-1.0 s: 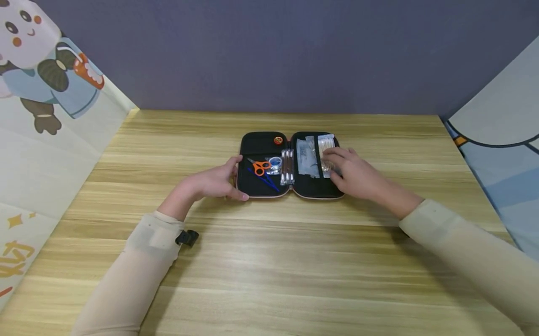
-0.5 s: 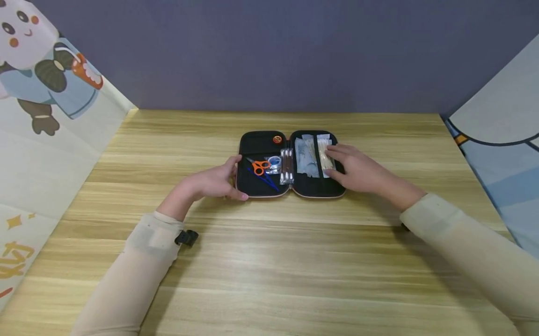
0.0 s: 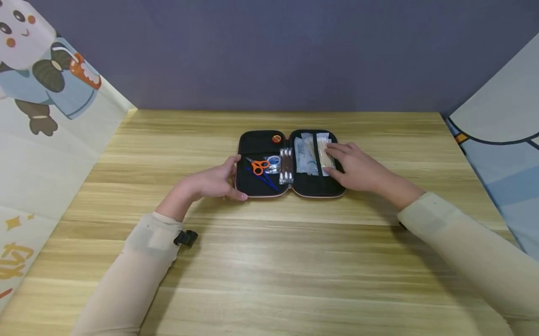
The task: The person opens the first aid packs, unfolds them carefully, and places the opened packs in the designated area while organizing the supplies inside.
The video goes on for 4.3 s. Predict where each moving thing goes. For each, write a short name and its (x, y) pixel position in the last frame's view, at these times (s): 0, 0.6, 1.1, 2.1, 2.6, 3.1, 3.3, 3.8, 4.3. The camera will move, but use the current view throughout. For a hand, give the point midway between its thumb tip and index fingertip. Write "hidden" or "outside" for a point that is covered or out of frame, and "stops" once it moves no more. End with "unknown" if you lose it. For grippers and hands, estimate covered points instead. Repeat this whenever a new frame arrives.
right hand: (329, 159) (328, 158) (326, 158) (291, 132) (284, 153) (282, 152) (275, 161) (277, 154) (272, 153)

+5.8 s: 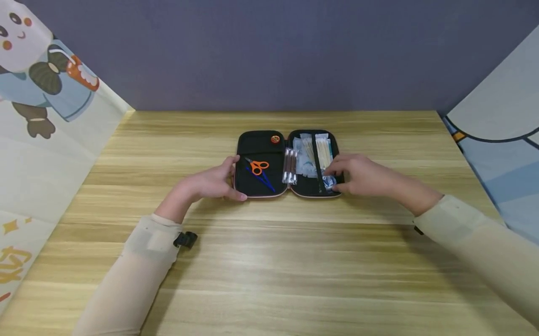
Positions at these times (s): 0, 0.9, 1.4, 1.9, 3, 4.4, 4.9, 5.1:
black zippered first aid case: (289, 165) (289, 165) (289, 165) (298, 166) (318, 171) stops
orange-handled scissors: (257, 166) (257, 166) (257, 166) (257, 166) (295, 157) (296, 148) stops
blue plastic tweezers: (264, 181) (264, 181) (264, 181) (264, 181) (264, 181) (264, 181) (264, 181) (298, 186)
wrapped blue tape roll: (329, 182) (341, 191) stops
left hand: (244, 175) (244, 175) (243, 175) (253, 175) (285, 163) (288, 151) (292, 172) (292, 184)
right hand: (331, 183) (326, 182) (329, 171) (346, 173) unknown

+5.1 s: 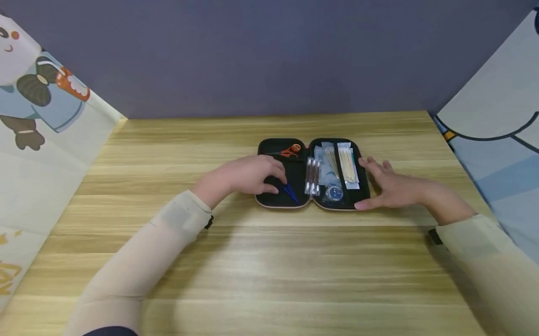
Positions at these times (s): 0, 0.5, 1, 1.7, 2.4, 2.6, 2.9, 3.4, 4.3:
blue plastic tweezers: (288, 189) (287, 171) (288, 163) (285, 160) (287, 153) (290, 153) (292, 154) hidden hidden
pack of brown iodine swabs: (312, 176) (312, 176) (312, 176) (312, 176) (312, 176) (312, 176) (312, 176) (312, 176) (287, 166)
left hand: (284, 188) (282, 176) (282, 169) (273, 163) (277, 155) (286, 151) (287, 152) (314, 164) (289, 166)

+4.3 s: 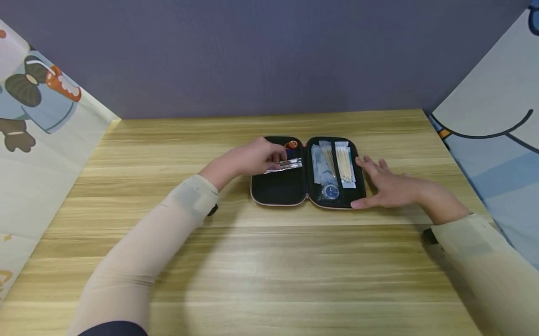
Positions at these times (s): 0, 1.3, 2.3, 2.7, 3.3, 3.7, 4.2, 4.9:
pack of brown iodine swabs: (284, 165) (277, 187) (281, 193) stops
small round orange balm tin: (292, 144) (292, 144) (292, 144) (292, 144) (292, 144) (293, 144) (294, 147) (287, 154)
left hand: (286, 165) (285, 183) (290, 188) (286, 189) (297, 163) (300, 144) (299, 147) (289, 158)

